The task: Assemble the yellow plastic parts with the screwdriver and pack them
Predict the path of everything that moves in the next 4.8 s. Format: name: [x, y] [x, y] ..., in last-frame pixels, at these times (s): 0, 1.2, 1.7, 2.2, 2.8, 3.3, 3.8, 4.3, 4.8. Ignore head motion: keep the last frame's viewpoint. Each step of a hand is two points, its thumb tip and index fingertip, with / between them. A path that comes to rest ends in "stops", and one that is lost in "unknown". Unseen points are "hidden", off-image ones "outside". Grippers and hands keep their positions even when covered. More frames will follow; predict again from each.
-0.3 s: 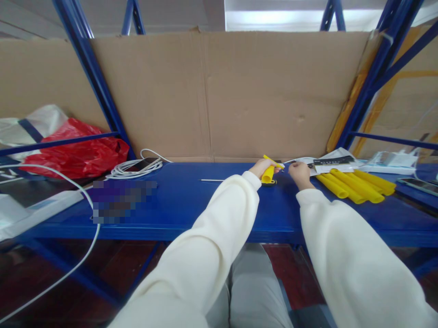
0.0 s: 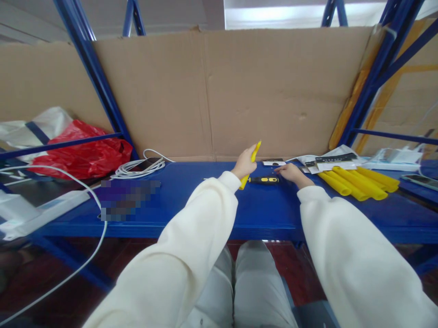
yellow T-shaped scraper handle: [251, 164] [233, 171] [233, 171] [234, 171] [231, 172] [233, 173] [247, 171] stops
thin metal blade: hidden hidden hidden hidden hidden hidden [259, 169] [293, 165] [293, 171]
left hand: [255, 163]/[260, 143] [234, 174]/[243, 154] [234, 174]/[242, 155] [233, 173]/[240, 156] [233, 175]/[235, 156] [234, 178]/[241, 161] [236, 180]/[254, 174] stops
right hand: [281, 171]/[272, 172] [278, 171]/[269, 170] [283, 168]/[276, 164] [289, 172]/[283, 169] [284, 167]/[279, 164] [266, 165]/[262, 170] [254, 172]/[257, 174] [291, 166]/[295, 169] [289, 168]/[299, 171]

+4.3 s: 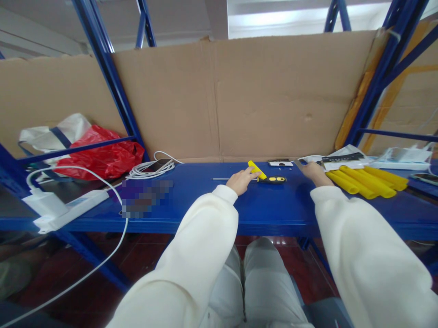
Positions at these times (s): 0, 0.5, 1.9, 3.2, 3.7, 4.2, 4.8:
small yellow clamp plate: hidden hidden [260, 165] [275, 172] [278, 171] [283, 171] [285, 172]
right hand: [297, 166]/[301, 169] [295, 168]/[305, 171] [276, 164]/[271, 160] [279, 172]/[275, 174] [280, 172]/[279, 177] [282, 173]/[282, 176] [283, 172]/[283, 176]

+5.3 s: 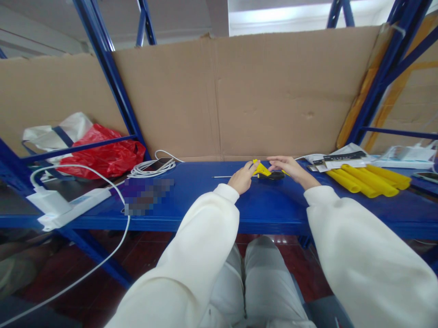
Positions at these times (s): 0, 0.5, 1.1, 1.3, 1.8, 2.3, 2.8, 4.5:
yellow T-shaped scraper handle: [259, 169] [263, 164] [271, 170] [273, 171] [270, 165] [258, 162] [259, 163] [263, 167]
black and yellow screwdriver: [263, 177] [263, 177] [263, 177] [263, 177] [263, 177] [274, 172] [277, 172] [269, 182]
left hand: [245, 178]/[260, 162] [249, 181]/[262, 165] [266, 194]/[271, 177] [271, 198]/[274, 179] [275, 184]/[275, 171] [268, 170]/[266, 167] [268, 169]/[267, 170] [245, 173]/[251, 168]
right hand: [267, 162]/[263, 160] [271, 160]/[271, 156] [283, 155]/[283, 154] [281, 155]/[282, 155] [284, 150]/[283, 154] [272, 173]/[272, 175] [270, 175]/[271, 176] [351, 172]/[350, 168]

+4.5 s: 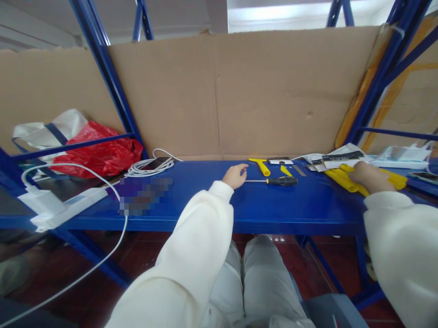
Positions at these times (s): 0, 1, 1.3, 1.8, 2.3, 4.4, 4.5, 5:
yellow T-shaped scraper handle: [350, 170] [246, 162] [250, 172] [243, 166] [231, 163] [232, 175] [234, 177] [238, 179]
black and white card sleeve: hidden [240, 153] [241, 156] [238, 160] [239, 158] [261, 156] [275, 152] [278, 156]
left hand: [244, 173]/[250, 168] [240, 156]/[243, 155] [239, 151]/[243, 155] [228, 147]/[232, 152] [218, 155]/[219, 153] [241, 164]/[237, 166] [240, 167]/[239, 168] [243, 170]/[243, 171]
right hand: [349, 171]/[349, 167] [247, 164]/[245, 153] [243, 163]/[245, 154] [243, 159]/[249, 161] [244, 154]/[255, 161] [269, 149]/[272, 149] [284, 148]/[286, 146] unknown

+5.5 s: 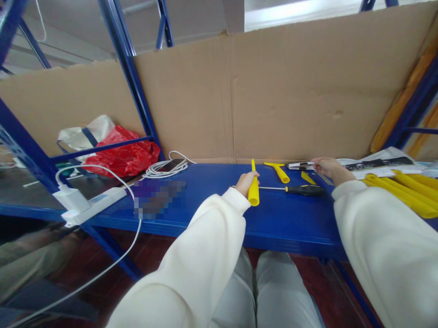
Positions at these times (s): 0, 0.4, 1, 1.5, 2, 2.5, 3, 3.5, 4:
black and yellow screwdriver: [289, 190] [289, 190] [289, 190] [294, 180] [310, 165] [316, 164] [316, 164] [314, 165] [315, 168]
left hand: [259, 175]/[259, 175] [260, 175]/[260, 175] [260, 175]/[258, 176] [258, 180]/[258, 178] [254, 184]/[254, 181] stops
right hand: [305, 158]/[313, 158] [309, 164]/[309, 160] [288, 183]/[290, 178] [297, 183]/[297, 178] [316, 164]/[309, 160] [324, 162]/[317, 161] [323, 163]/[316, 161] [320, 165]/[316, 160] [319, 164]/[321, 164]

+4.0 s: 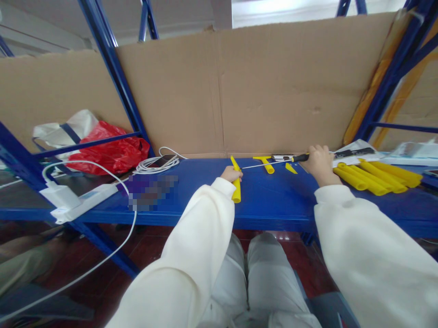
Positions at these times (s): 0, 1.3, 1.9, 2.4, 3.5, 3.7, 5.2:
right hand: [300, 156]/[302, 155] [300, 160]/[300, 156] [299, 161]/[300, 155] [298, 161]/[301, 156] [297, 161]/[299, 153] [298, 161]/[299, 155] [294, 166]/[296, 159]

